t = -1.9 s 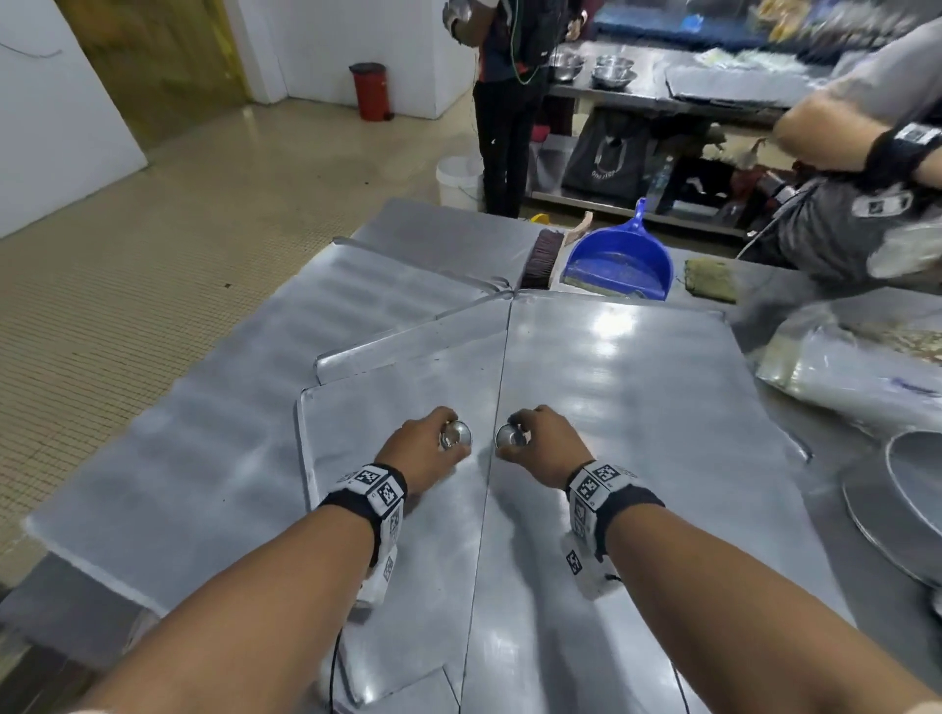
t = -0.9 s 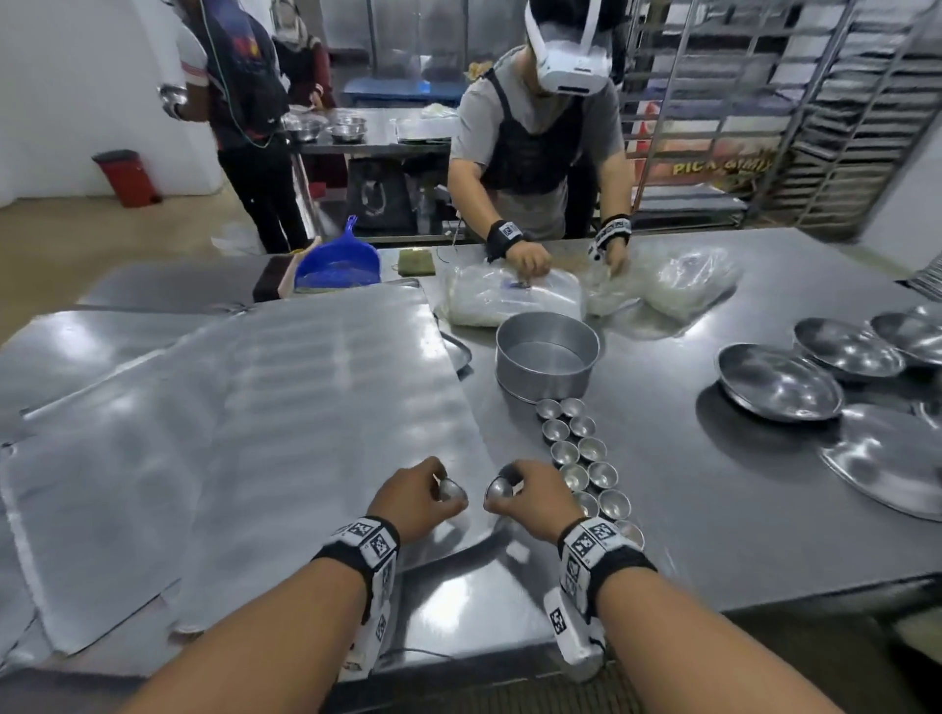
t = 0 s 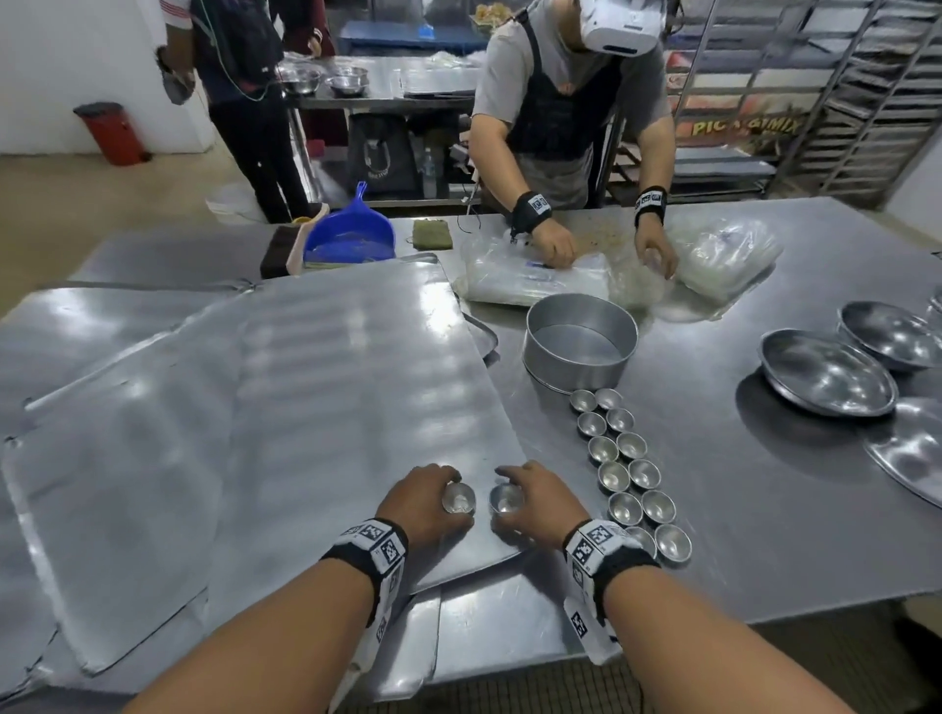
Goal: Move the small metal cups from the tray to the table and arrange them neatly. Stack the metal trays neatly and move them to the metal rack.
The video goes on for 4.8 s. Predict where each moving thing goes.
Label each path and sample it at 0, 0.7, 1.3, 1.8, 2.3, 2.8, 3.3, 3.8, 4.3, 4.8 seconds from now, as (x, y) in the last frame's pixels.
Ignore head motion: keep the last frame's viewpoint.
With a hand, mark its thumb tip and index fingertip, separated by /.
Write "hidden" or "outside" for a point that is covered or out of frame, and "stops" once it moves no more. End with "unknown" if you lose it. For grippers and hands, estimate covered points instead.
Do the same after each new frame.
small metal cup: (459, 499) (535, 482) (641, 574) (659, 610) (648, 590) stops
small metal cup: (506, 499) (589, 488) (714, 569) (727, 616) (705, 595) (702, 588) (704, 591) hidden hidden hidden
left hand: (474, 517)/(462, 482) (558, 502)/(538, 479) (684, 596)/(651, 559) (700, 639)/(664, 575) (680, 616)/(644, 578) (681, 606)/(654, 576) (661, 583)/(623, 552) (469, 498)/(452, 494) (278, 528)/(237, 505) (260, 516)/(219, 499)
right hand: (493, 514)/(498, 466) (568, 499)/(578, 465) (692, 586)/(681, 544) (713, 638)/(696, 576) (700, 610)/(695, 569) (701, 603)/(692, 571) (708, 558)/(705, 531) (558, 476)/(564, 453) (490, 475)/(511, 437) (487, 462)/(510, 426)

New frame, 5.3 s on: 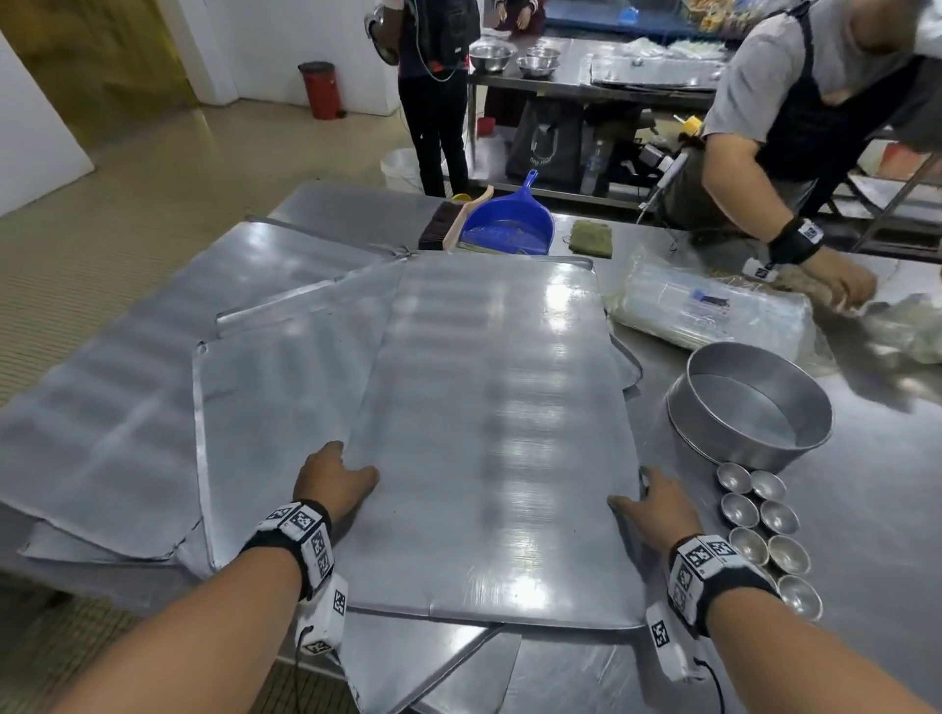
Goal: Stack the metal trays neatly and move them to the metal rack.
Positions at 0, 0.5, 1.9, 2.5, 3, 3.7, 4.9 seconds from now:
stack of large flat metal trays: (493, 415) (505, 414) (480, 411) (414, 395) (370, 384) (367, 371) (382, 388)
left hand: (374, 475)/(354, 468) (392, 483)/(367, 471) (353, 433)/(312, 428) (290, 391)/(274, 373) (260, 365)/(253, 343) (265, 342)/(268, 322) (249, 386)/(245, 365)
right hand: (607, 498)/(631, 478) (632, 496)/(653, 483) (594, 484)/(628, 480) (486, 494)/(527, 505) (389, 497)/(439, 504) (360, 482)/(396, 492) (414, 511)/(459, 510)

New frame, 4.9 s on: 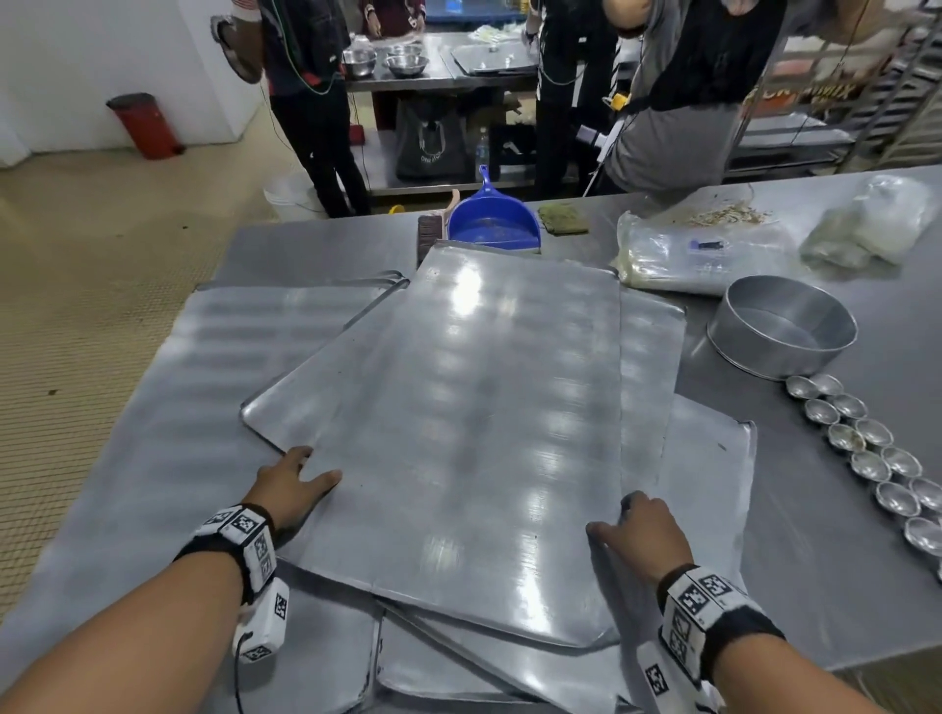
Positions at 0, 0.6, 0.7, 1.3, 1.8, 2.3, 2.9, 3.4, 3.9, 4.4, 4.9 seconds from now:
stack of large flat metal trays: (486, 420) (522, 435) (517, 432) (518, 424) (526, 415) (533, 421) (547, 430) (540, 450) (556, 495) (623, 547) (645, 562)
left hand: (340, 472)/(309, 451) (379, 494)/(355, 479) (387, 477)/(360, 460) (416, 414)/(382, 400) (417, 398)/(401, 387) (423, 397)/(409, 381) (426, 403)/(399, 396) (406, 441)/(383, 425) (415, 505)/(381, 487) (471, 603)/(459, 597) (504, 637)/(480, 636)
right hand: (592, 526)/(623, 507) (642, 509)/(674, 500) (637, 499)/(668, 493) (630, 436)/(665, 427) (637, 452)/(657, 434) (643, 477)/(675, 459) (671, 491)/(692, 492) (676, 531)/(695, 513) (707, 535)/(722, 510) (787, 571)/(783, 543) (802, 586)/(795, 546)

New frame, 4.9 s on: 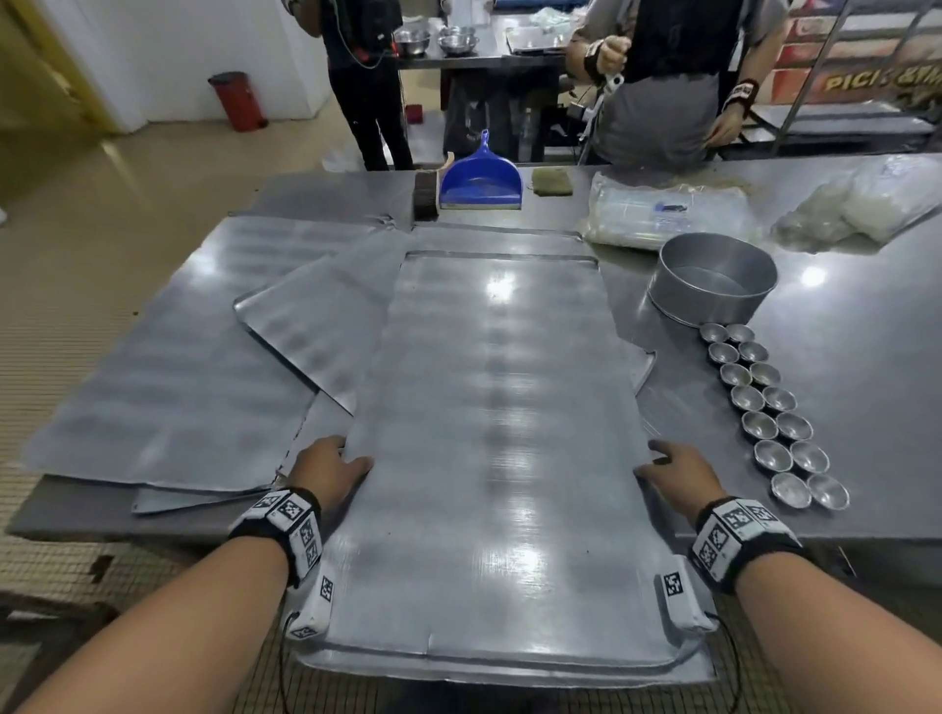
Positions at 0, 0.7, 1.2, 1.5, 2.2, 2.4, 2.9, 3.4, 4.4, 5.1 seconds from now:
stack of large flat metal trays: (500, 430) (482, 429) (480, 428) (495, 439) (505, 452) (503, 449) (508, 450) (535, 491) (468, 400) outside
left hand: (371, 457)/(358, 458) (360, 467)/(342, 464) (347, 525)/(338, 491) (350, 557)/(345, 521) (360, 550)/(355, 531) (361, 535)/(352, 532) (360, 526)/(350, 532) (396, 583)/(370, 599) (307, 557)/(279, 566) outside
right hand: (634, 470)/(647, 447) (656, 545)/(665, 522) (648, 551)/(658, 521) (649, 557)/(660, 520) (675, 546)/(680, 533) (673, 534)/(676, 530) (667, 532)/(677, 549) (698, 569)/(711, 574) (671, 441)/(679, 429) (230, 256)/(269, 263)

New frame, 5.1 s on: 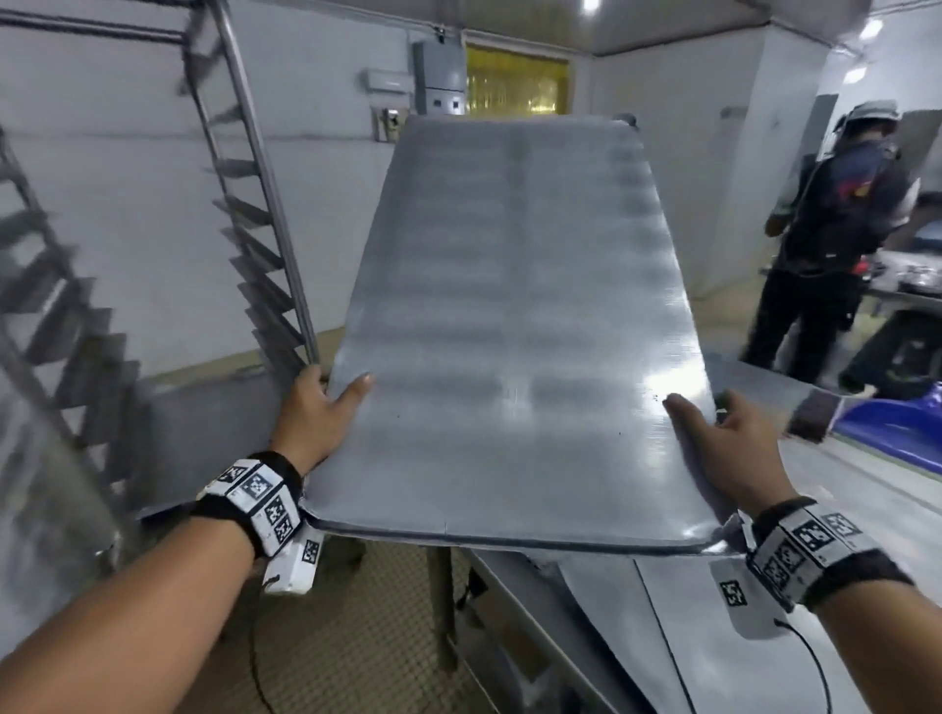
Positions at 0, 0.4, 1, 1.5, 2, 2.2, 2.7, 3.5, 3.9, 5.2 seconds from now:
stack of large flat metal trays: (518, 309) (373, 320) (207, 434) (183, 447) (182, 410) (177, 391) (170, 354) (157, 329) (149, 333) (157, 307)
left hand: (369, 377)/(346, 387) (217, 418)/(183, 439) (0, 604)/outside (2, 578)/outside (33, 518)/outside (39, 497)/(3, 518) (48, 446)/(18, 463) (76, 428)/(56, 410) (92, 478)/(65, 429) (150, 397)/(146, 392)
right hand: (671, 397)/(686, 413) (521, 357)/(542, 376) (377, 415)/(405, 429) (359, 432)/(386, 453) (338, 408)/(359, 426) (325, 398)/(343, 413) (304, 367)/(321, 381) (271, 328)/(285, 335) (278, 408)/(278, 376) (218, 384)/(227, 376)

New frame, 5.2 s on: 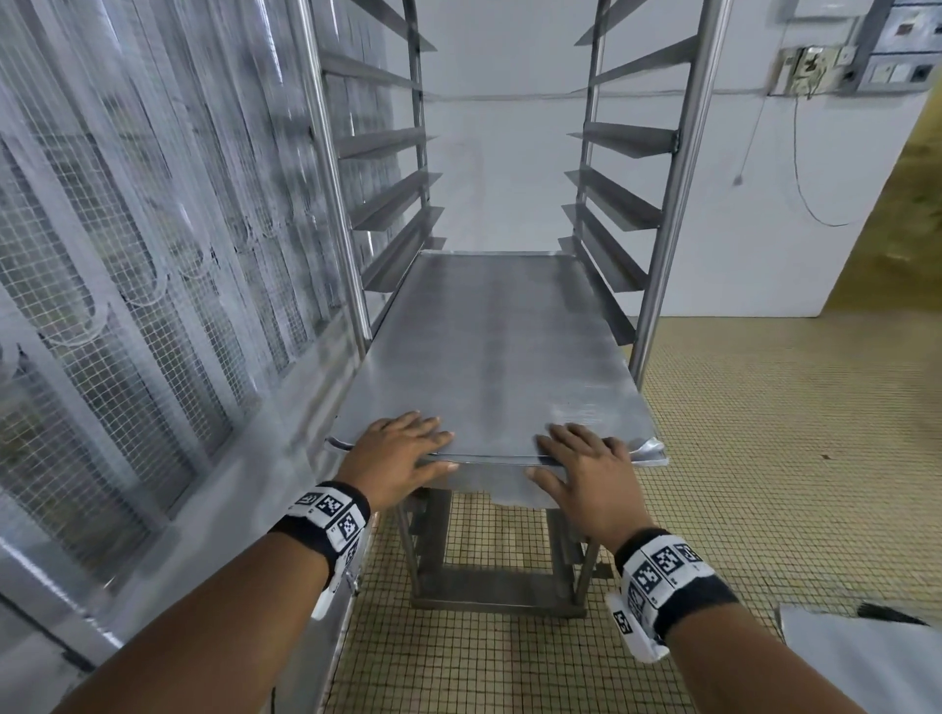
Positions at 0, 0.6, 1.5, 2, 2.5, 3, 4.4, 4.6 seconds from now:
stack of large flat metal trays: (497, 346) (511, 308) (490, 286) (476, 270) (475, 265) (488, 276) hidden hidden
left hand: (454, 465)/(451, 431) (468, 402)/(458, 386) (468, 375)/(459, 363) (473, 348)/(465, 341) (475, 335)/(470, 333) (625, 447)/(617, 442) outside outside
right hand: (530, 467)/(539, 444) (526, 414)/(533, 399) (523, 378)/(529, 364) (521, 350)/(526, 346) (525, 342)/(531, 327) (670, 477)/(685, 478) unknown

